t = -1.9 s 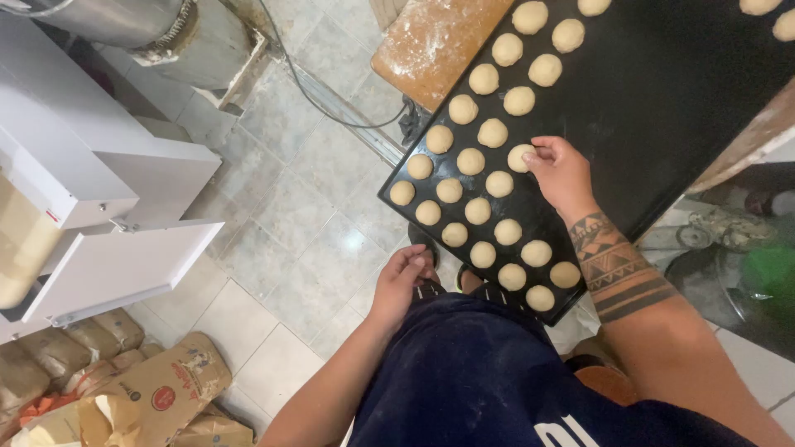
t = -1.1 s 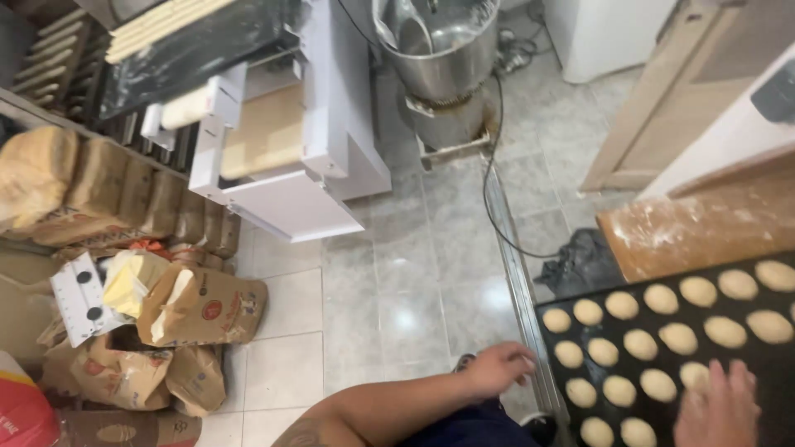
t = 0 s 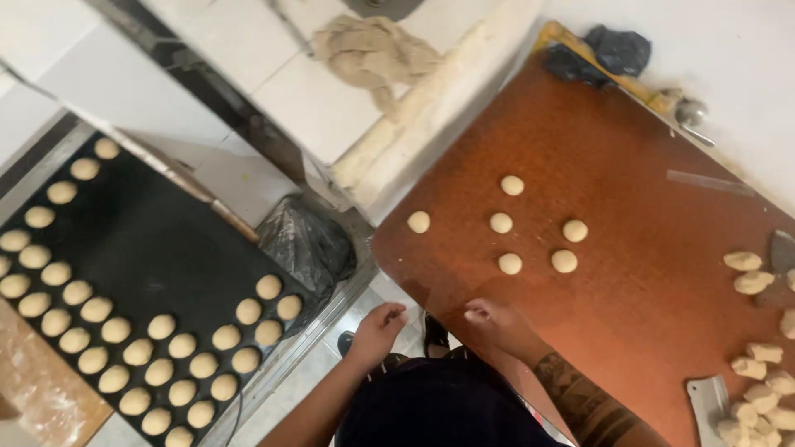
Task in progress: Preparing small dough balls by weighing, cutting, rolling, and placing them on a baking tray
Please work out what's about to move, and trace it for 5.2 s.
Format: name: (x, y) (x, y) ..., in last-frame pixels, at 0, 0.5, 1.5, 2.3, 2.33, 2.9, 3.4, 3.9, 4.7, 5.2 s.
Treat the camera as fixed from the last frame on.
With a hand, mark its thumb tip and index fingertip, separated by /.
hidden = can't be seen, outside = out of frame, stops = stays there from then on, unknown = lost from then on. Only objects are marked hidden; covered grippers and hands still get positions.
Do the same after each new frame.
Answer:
round dough ball: (574, 231) (574, 231) (566, 233) (222, 313) (215, 318) (200, 332) (199, 324) stops
round dough ball: (564, 261) (574, 255) (581, 239) (219, 306) (210, 308) (188, 324) (205, 294) (215, 306) (222, 300) (222, 300)
round dough ball: (501, 222) (501, 222) (505, 235) outside outside outside outside outside (224, 357) (225, 291)
round dough ball: (509, 263) (530, 266) hidden hidden hidden hidden hidden hidden (209, 412) (207, 420)
left hand: (405, 313)/(406, 308) (525, 277)/(523, 259) (504, 240)/(502, 229) outside outside outside outside outside (214, 414)/(224, 406) (206, 404)/(218, 390)
right hand: (468, 313)/(468, 305) (563, 262)/(578, 257) (566, 243)/(577, 236) (233, 318)/(220, 301) (224, 321)/(211, 305) (202, 333)/(198, 322) (200, 292)/(202, 290) (217, 311)/(207, 302) (233, 361)/(214, 359) (238, 292)/(222, 281)

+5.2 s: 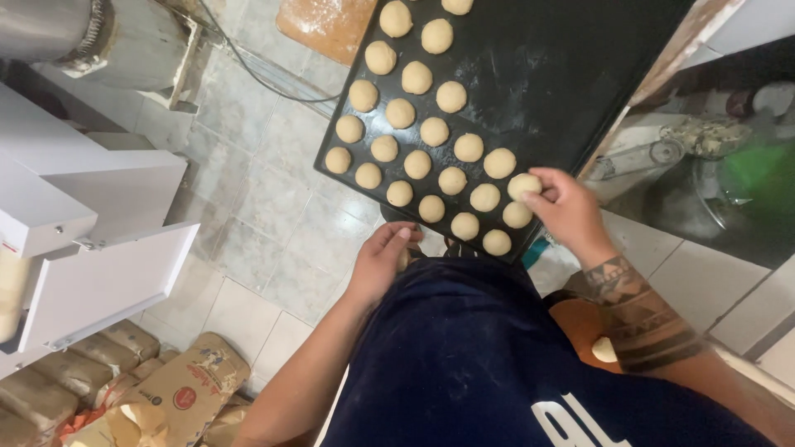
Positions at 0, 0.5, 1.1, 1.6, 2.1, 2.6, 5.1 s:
round dough ball: (499, 163) (499, 163) (499, 163) (499, 163) (499, 161) (479, 164) (479, 164)
round dough ball: (404, 257) (398, 262) (418, 245) (414, 245) (411, 243) (452, 190) (460, 119)
left hand: (409, 231)/(418, 226) (399, 235)/(410, 231) (416, 241)/(427, 222) (414, 244)/(423, 226) (410, 238)/(419, 221) (415, 220)/(416, 194) (271, 318)/(267, 322)
right hand: (522, 200)/(530, 169) (541, 186)/(544, 165) (524, 194)/(537, 165) (501, 182)/(515, 147) (490, 183)/(498, 146) (455, 203)/(458, 175) (414, 294)/(423, 278)

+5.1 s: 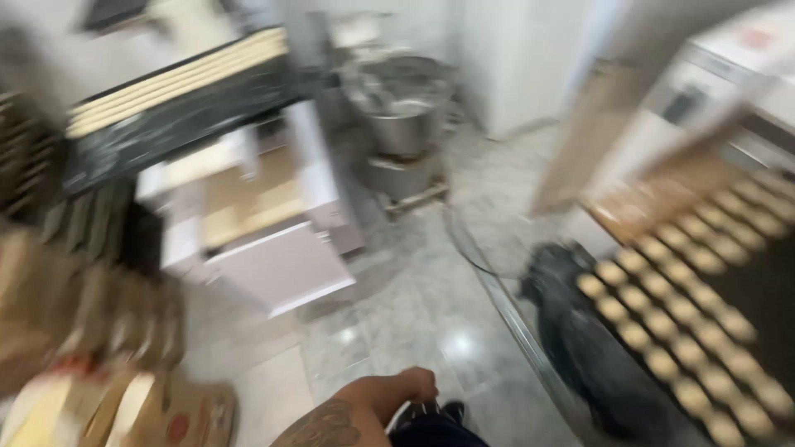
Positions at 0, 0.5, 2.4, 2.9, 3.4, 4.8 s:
round dough ball: outside outside (511, 345) (650, 319) (639, 359) hidden
left hand: (438, 387)/(425, 390) outside (525, 322)/(523, 335) (642, 273)/(680, 303) (652, 337)/(663, 349) unknown

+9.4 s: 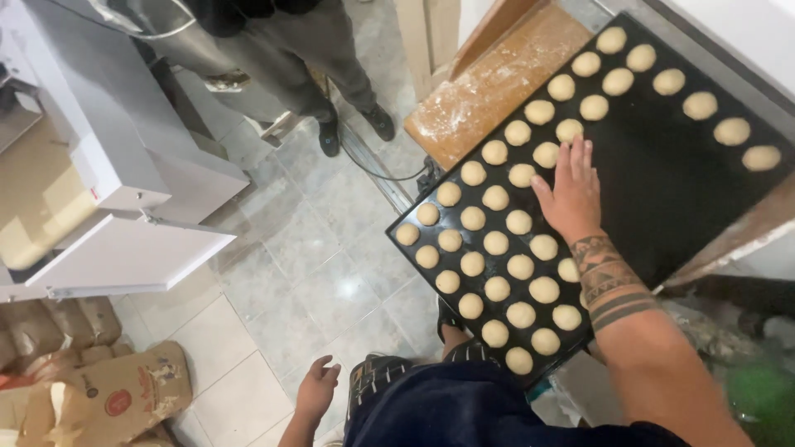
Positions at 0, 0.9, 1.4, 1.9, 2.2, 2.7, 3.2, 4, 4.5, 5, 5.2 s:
left hand: (336, 366)/(332, 359) outside outside outside outside outside outside outside outside outside outside

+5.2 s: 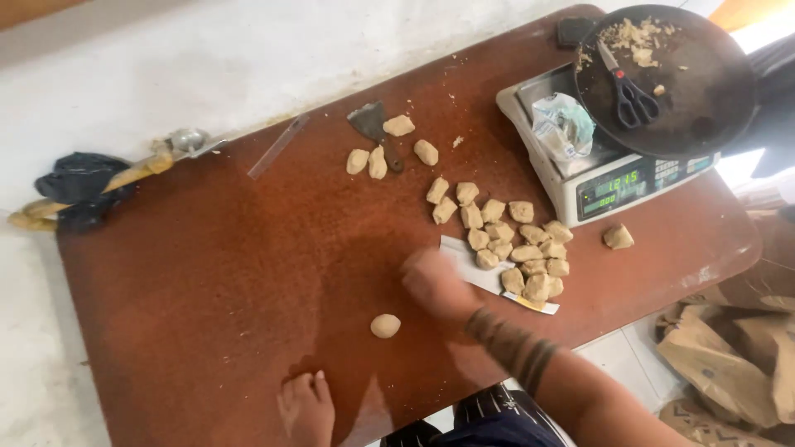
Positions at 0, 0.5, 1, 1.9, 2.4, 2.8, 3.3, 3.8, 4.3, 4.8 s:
small dough piece: (385, 325) (385, 325) (385, 325) (385, 325) (385, 325) (385, 325) (385, 325) (385, 325) (382, 334) (374, 372)
small crumpled plastic bag: (562, 127) (505, 145) (316, 362) (358, 351) (360, 328) (318, 401) (310, 407) (452, 326) (410, 250) (410, 250)
left hand: (317, 374)/(309, 378) outside outside outside outside outside outside outside outside (291, 401)/(281, 404)
right hand: (414, 274)/(409, 274) (505, 180)/(516, 183) (329, 372)/(321, 365) (339, 390)/(354, 360) (353, 357)/(359, 346) (317, 412)/(332, 405) (313, 427)/(318, 423) (443, 344)/(448, 334) (379, 355)/(370, 332) (354, 379)/(358, 360)

